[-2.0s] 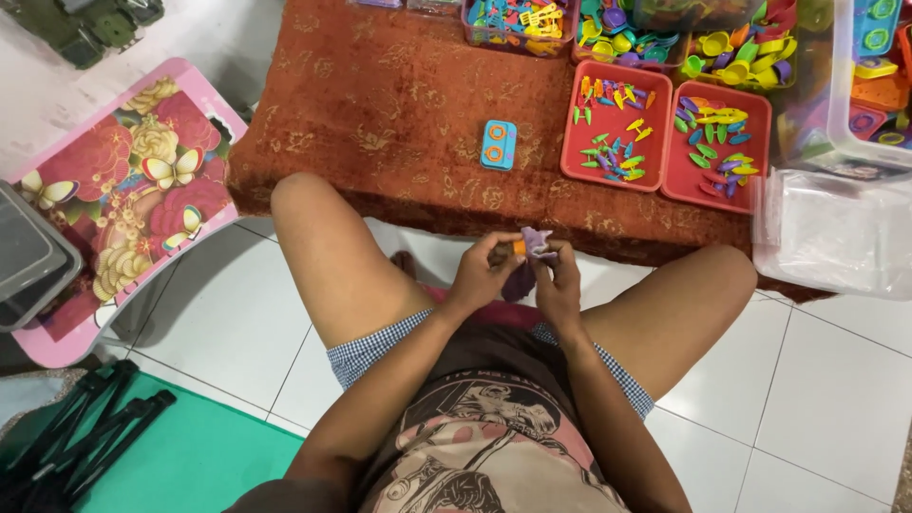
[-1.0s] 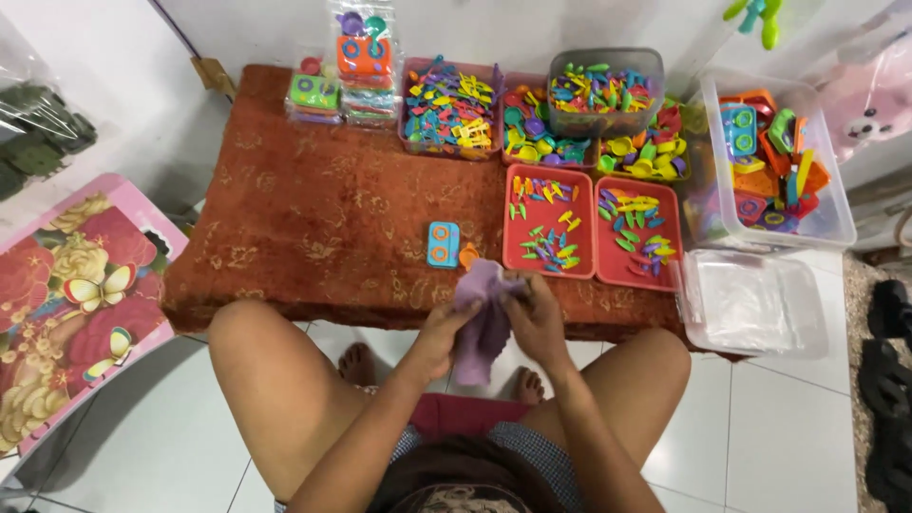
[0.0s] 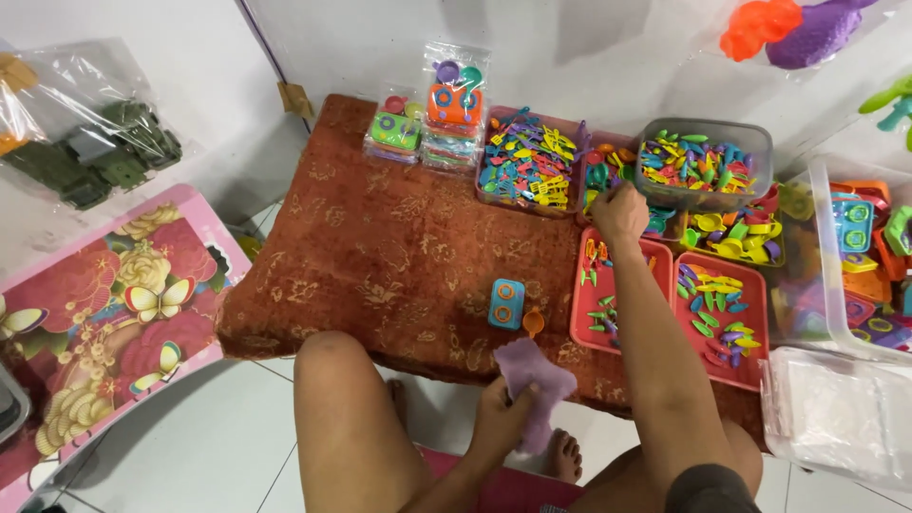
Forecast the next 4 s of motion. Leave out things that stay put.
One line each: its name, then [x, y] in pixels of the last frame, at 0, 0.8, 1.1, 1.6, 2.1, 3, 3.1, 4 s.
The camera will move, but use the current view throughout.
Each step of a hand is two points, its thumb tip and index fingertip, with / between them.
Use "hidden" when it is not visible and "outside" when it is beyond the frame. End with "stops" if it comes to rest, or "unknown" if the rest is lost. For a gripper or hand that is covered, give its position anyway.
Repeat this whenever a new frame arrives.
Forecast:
purple and white cloth: [536, 385] [519, 437] [528, 455] [531, 446] [527, 457] [530, 440] [529, 439] [533, 432]
teal toy frying pan: hidden [510, 423] [507, 442] [523, 449] hidden hidden hidden hidden
left hand: [530, 392]/[536, 392] [514, 423]/[503, 416] [511, 445]/[497, 452] [500, 426]/[511, 425] [508, 458]/[511, 469] [514, 442]/[525, 433] [512, 443]/[523, 426] [513, 422]/[524, 424]
right hand: [609, 197]/[613, 200] [555, 428]/[549, 430] [541, 463]/[526, 445] [546, 438]/[544, 433] [535, 441]/[537, 434] [543, 434]/[538, 424] [539, 438]/[539, 425] [554, 422]/[549, 404]

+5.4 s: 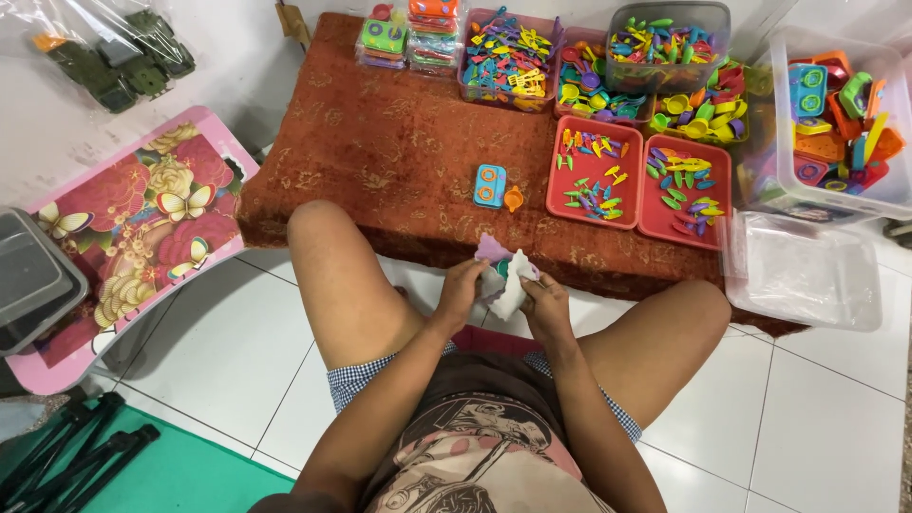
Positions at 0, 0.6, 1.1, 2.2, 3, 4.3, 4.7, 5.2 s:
left hand: [487, 259]/[496, 266] [495, 286]/[495, 266] [495, 287]/[501, 273] [499, 281]/[498, 267] [493, 282]/[495, 269] stops
right hand: [520, 276]/[522, 271] [504, 287]/[512, 277] [509, 284]/[513, 280] [509, 284]/[512, 278] [507, 288]/[510, 285] stops

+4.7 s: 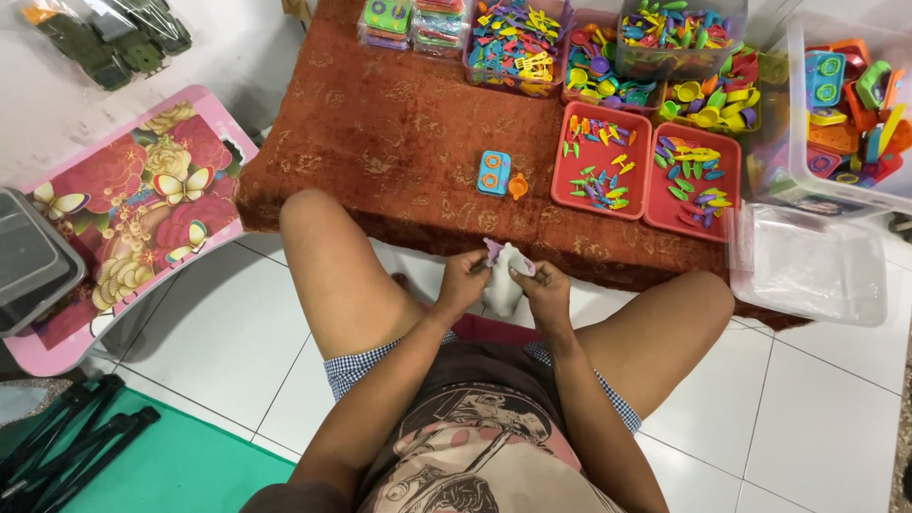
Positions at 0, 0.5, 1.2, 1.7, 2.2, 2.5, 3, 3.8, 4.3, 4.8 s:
purple and white cloth: [504, 279] [502, 277] [496, 264] [492, 247] [473, 242] [485, 251] [502, 271] [477, 245] [474, 248] [505, 274]
teal toy frying pan: hidden hidden hidden [524, 250] [526, 166] stops
blue toy utensil set: hidden hidden hidden hidden hidden hidden hidden [492, 150] [481, 247] [481, 264]
left hand: [493, 267]/[498, 257] [492, 270]/[497, 259] [492, 260]/[493, 259] [481, 242]/[480, 247] [436, 219]/[453, 218] [480, 265]/[481, 250] [486, 276]/[489, 264] [452, 239]/[467, 231] [471, 246]/[470, 268] [475, 250]/[466, 271]
right hand: [512, 271]/[518, 269] [508, 276]/[514, 271] [511, 271]/[511, 261] [524, 260]/[523, 257] [537, 172]/[536, 166] [516, 94]/[516, 85] [499, 54]/[495, 40] [526, 161]/[543, 162] [502, 271]/[507, 273] [514, 279]/[514, 272]

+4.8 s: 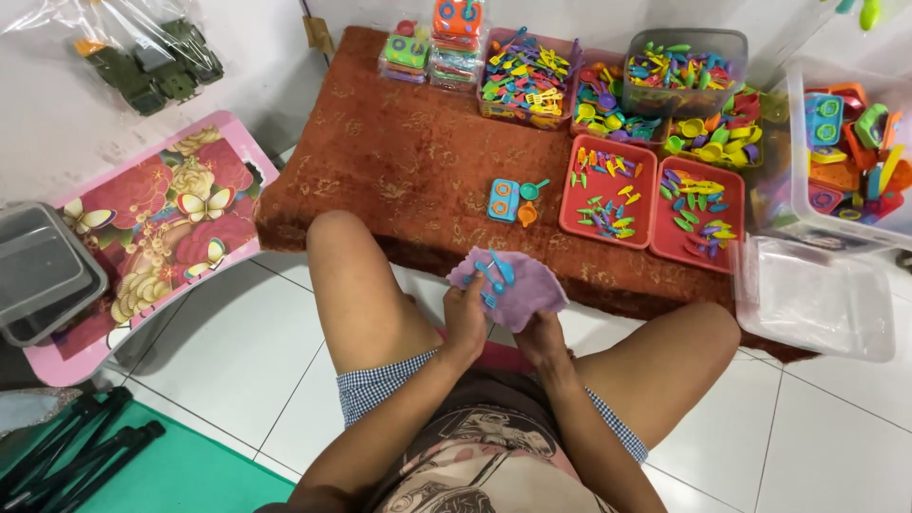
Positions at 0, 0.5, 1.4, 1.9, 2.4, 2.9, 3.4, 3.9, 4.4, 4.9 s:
left hand: [487, 265]/[478, 284] [491, 289]/[500, 292] [483, 305]/[498, 283] [488, 298]/[498, 281] [494, 306]/[505, 284] [492, 271]/[501, 271] [492, 296]/[501, 281] [495, 293]/[502, 292] [491, 291]/[496, 284] [488, 274]/[498, 273]

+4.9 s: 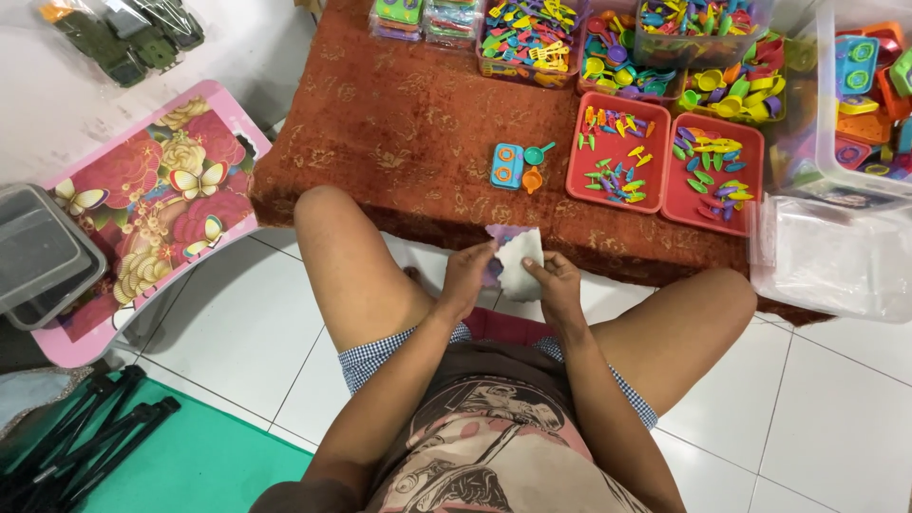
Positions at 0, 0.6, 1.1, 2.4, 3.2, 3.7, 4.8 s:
left hand: [490, 248]/[501, 247] [490, 275]/[499, 254] [491, 274]/[500, 252] [489, 278]/[497, 253] [490, 267]/[500, 253] [498, 263]/[493, 253] [509, 263]/[506, 253]

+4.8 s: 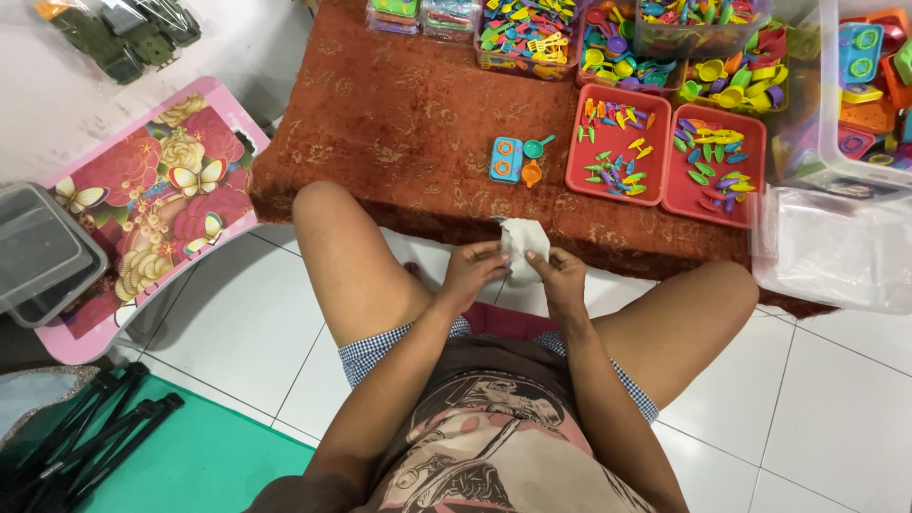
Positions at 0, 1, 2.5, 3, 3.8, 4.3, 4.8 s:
purple and white cloth: [523, 249] [514, 253] [518, 266] [517, 268] [507, 264] [513, 276] [511, 278]
left hand: [509, 255]/[506, 245] [510, 252]/[506, 253] [510, 260]/[509, 258] [504, 261]/[506, 255] [478, 232]/[490, 247] [510, 265]/[509, 252] [510, 258]/[506, 255]

